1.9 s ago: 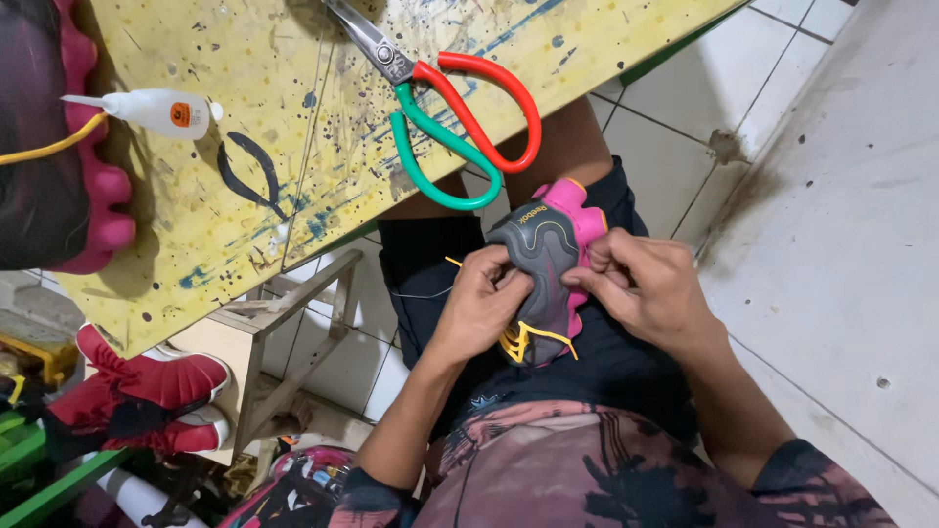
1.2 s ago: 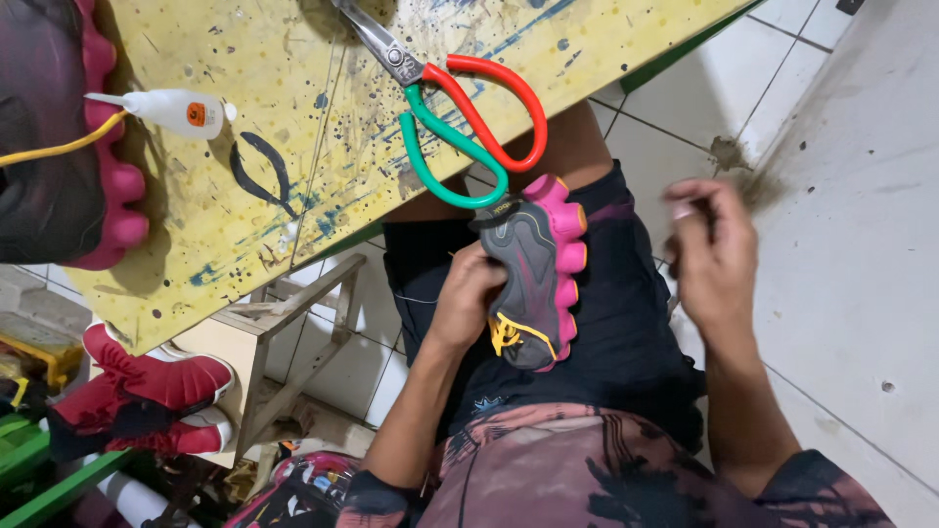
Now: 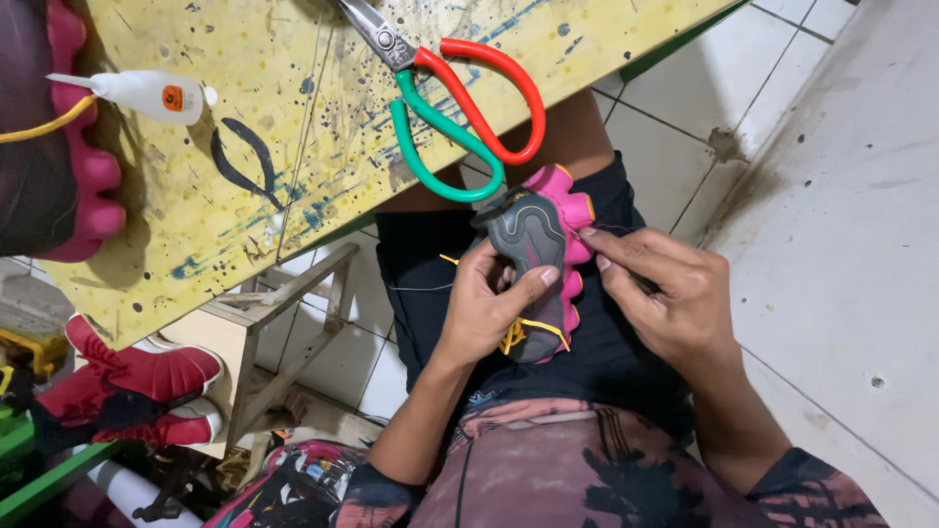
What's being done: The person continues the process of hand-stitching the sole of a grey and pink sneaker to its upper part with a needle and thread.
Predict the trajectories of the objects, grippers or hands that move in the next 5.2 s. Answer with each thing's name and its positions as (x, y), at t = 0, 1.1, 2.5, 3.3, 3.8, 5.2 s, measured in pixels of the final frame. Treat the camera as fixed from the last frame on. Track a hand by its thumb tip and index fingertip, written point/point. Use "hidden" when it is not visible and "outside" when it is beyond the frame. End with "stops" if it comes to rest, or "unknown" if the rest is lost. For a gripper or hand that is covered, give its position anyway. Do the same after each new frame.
grey and pink sneaker: (534, 267) (534, 264) (544, 272) (555, 266) (563, 267) (541, 283)
stitching awl needle: (624, 264) (604, 241) (590, 234) (606, 235) (679, 305) (635, 252)
thin white thread: (418, 289) (417, 294) (406, 297) (415, 292) (426, 293) (413, 310)
left hand: (555, 272)/(546, 250) (558, 266)/(547, 262) (532, 270)/(534, 274) (547, 262)/(554, 258) (549, 264)/(564, 253) (521, 273)/(524, 278)
right hand: (600, 253)/(581, 237) (592, 242)/(595, 206) (593, 241)/(607, 234) (604, 226)/(603, 225) (699, 214)/(704, 199) (600, 226)/(594, 232)

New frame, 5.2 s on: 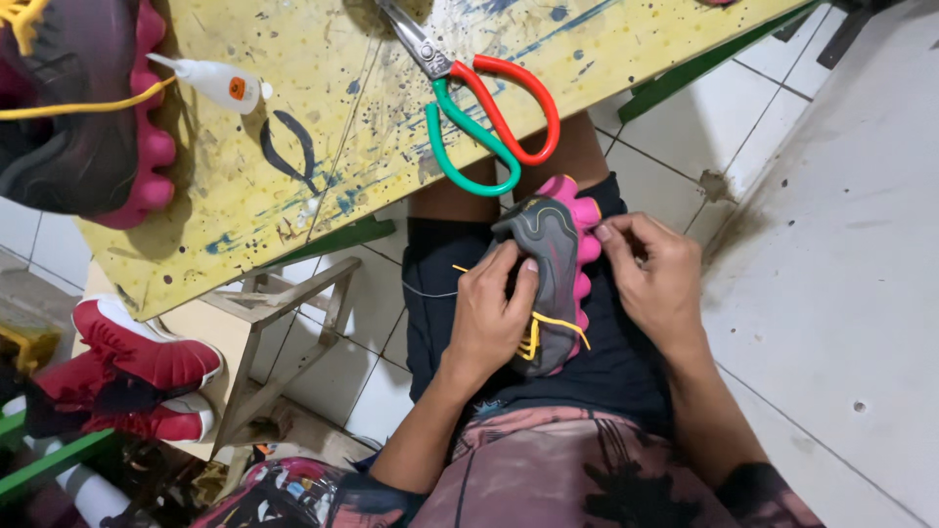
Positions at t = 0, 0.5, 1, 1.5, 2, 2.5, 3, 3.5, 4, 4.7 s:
grey and pink sneaker: (547, 274) (527, 282) (518, 285) (524, 281) (529, 279) (530, 285) (558, 309) (554, 326) (530, 273) (536, 261)
stitching awl needle: (634, 252) (608, 250) (580, 248) (582, 248) (585, 248) (591, 264) (648, 301) (657, 328) (635, 290) (603, 233)
thin white thread: (428, 293) (413, 290) (484, 282) (461, 285) (439, 287) (418, 290) (429, 311) (425, 325) (421, 289) (428, 279)
left hand: (530, 264)/(532, 270) (501, 270)/(489, 299) (480, 288)/(473, 318) (489, 265)/(500, 236) (518, 256)/(531, 237) (515, 270)/(528, 271) (585, 298)/(578, 269) (570, 298)/(561, 277) (539, 251)/(532, 229) (544, 254)/(538, 231)
right hand: (603, 228)/(597, 233) (730, 287)/(731, 262) (534, 257)/(592, 259) (533, 251)/(546, 255) (543, 253)/(569, 237) (546, 271)/(572, 254) (598, 283)/(602, 282) (649, 267)/(633, 243) (611, 271)/(584, 236) (586, 228)/(567, 212)

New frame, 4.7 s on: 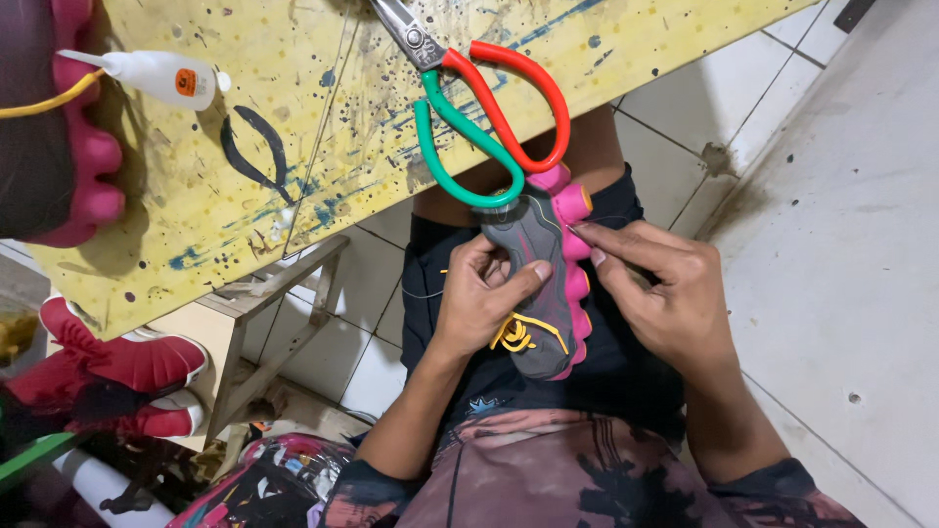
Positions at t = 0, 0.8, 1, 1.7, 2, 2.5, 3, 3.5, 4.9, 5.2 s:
grey and pink sneaker: (538, 276) (544, 275) (544, 276) (544, 289) (544, 291) (540, 298) (542, 291) (547, 295) (552, 303) (547, 308)
stitching awl needle: (616, 257) (617, 243) (615, 230) (613, 236) (609, 230) (594, 233) (583, 231) (591, 234) hidden (595, 239)
left hand: (547, 268)/(541, 242) (558, 263)/(553, 259) (563, 261)/(552, 262) (561, 266)/(563, 252) (535, 274)/(540, 247) (508, 304)/(515, 312) (522, 263)/(541, 245) (531, 275)/(554, 259) (530, 267)/(548, 256) (533, 270)/(550, 233)
right hand: (597, 249)/(576, 232) (612, 245)/(594, 231) (618, 231)/(570, 176) (590, 236)/(584, 198) (585, 244)/(576, 194) (602, 237)/(617, 228) (581, 235)/(604, 224) (595, 238)/(613, 233) (604, 246)/(603, 246) (598, 244)/(588, 248)

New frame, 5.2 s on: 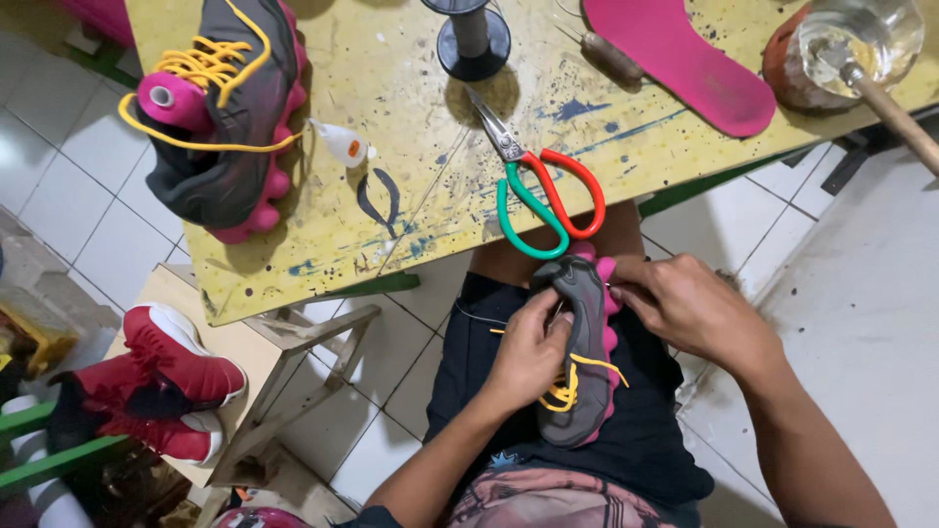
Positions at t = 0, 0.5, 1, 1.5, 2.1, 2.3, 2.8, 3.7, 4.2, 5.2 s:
grey and pink sneaker: (577, 346) (585, 354) (583, 354) (577, 340) (584, 328) (580, 328) (573, 334) (563, 343) (569, 334) (574, 332)
stitching awl needle: (619, 290) (624, 308) (628, 328) (634, 348) (660, 319) (711, 313) (659, 351) hidden hidden hidden
thin white thread: (478, 317) (479, 320) (477, 318) (482, 310) (487, 305) (484, 303) (474, 310) (523, 328) (451, 324) hidden
left hand: (566, 316)/(582, 289) (578, 327)/(592, 316) (572, 327)/(580, 317) (567, 307)/(568, 317) (569, 308)/(565, 319) (559, 307)/(555, 326) (527, 322)/(543, 317) (492, 342)/(506, 359) (367, 352)/(369, 368) (554, 316)/(541, 327)
right hand: (622, 293)/(613, 298) (630, 304)/(630, 304) (632, 291)/(656, 312) (634, 310)/(630, 318) (664, 317)/(662, 296) (658, 311)/(647, 302) (646, 304)/(630, 328) (583, 318)/(630, 314) (586, 306)/(623, 331) (591, 304)/(611, 303)

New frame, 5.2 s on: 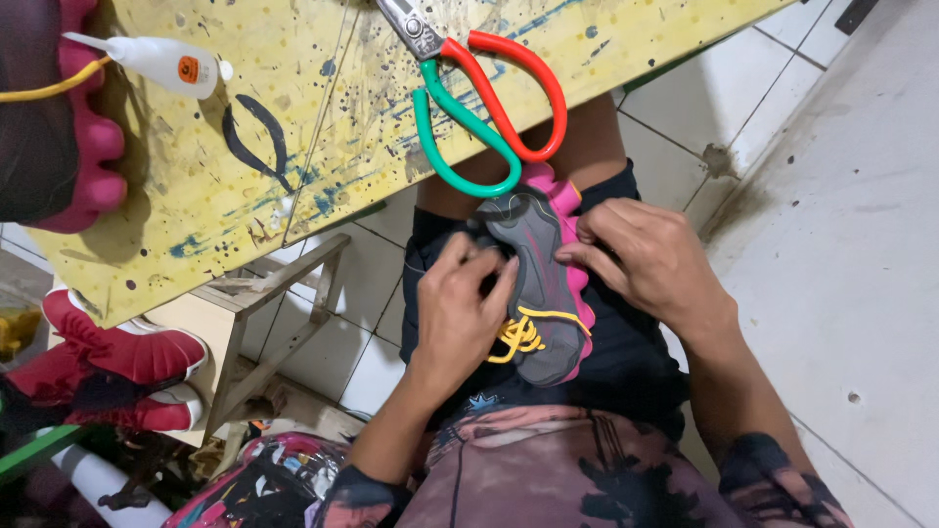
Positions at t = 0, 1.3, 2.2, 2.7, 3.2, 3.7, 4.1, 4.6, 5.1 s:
grey and pink sneaker: (540, 282) (522, 292) (520, 292) (513, 298) (510, 300) (528, 302) (524, 312) (529, 318) (521, 328)
stitching awl needle: hidden (593, 279) (585, 278) (575, 275) (572, 271) (593, 258) (582, 243) (571, 238) (579, 239)
thin white thread: hidden (421, 268) (409, 269) (403, 271) (401, 272) (414, 273) (412, 274) (419, 278) (386, 294)
left hand: (515, 264)/(501, 278) (508, 272)/(521, 266) (521, 276)/(522, 255) (511, 279)/(515, 257) (510, 280)/(514, 254) (530, 268)/(533, 247) (530, 259)/(534, 242) (538, 259)/(540, 241) (486, 288)/(486, 265)
right hand: (558, 246)/(583, 242) (545, 278)/(553, 263) (566, 279)/(553, 263) (563, 270)/(539, 259) (562, 269)/(536, 258) (582, 260)/(556, 245) (565, 247)/(549, 204) (548, 244)/(565, 227) (563, 257)/(563, 212)

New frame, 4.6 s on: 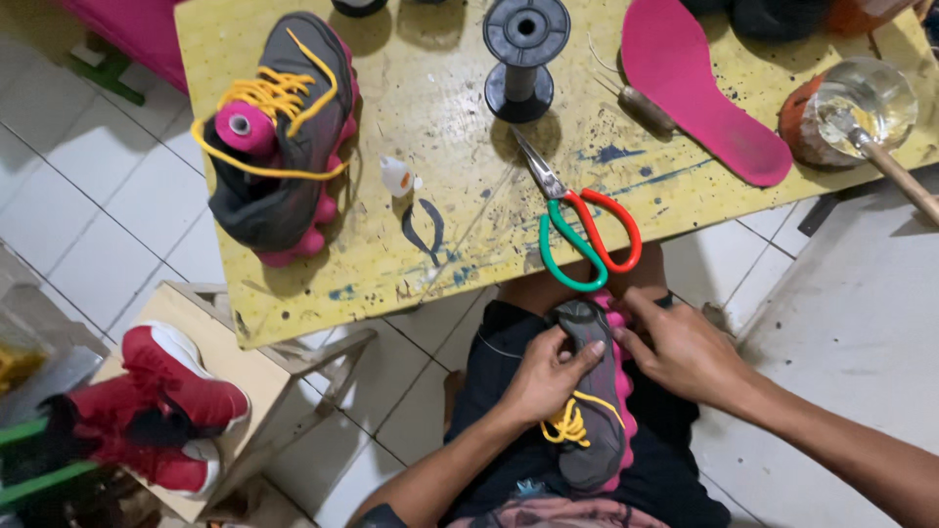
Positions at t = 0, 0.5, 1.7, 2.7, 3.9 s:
left hand: (604, 346)/(603, 335) (571, 357)/(569, 341) (595, 375)/(613, 316) (610, 372)/(617, 332) (591, 369)/(601, 358)
right hand: (616, 333)/(627, 324) (630, 344)/(631, 309) (626, 343)/(637, 319) (651, 344)/(628, 331) (633, 339)/(639, 332)

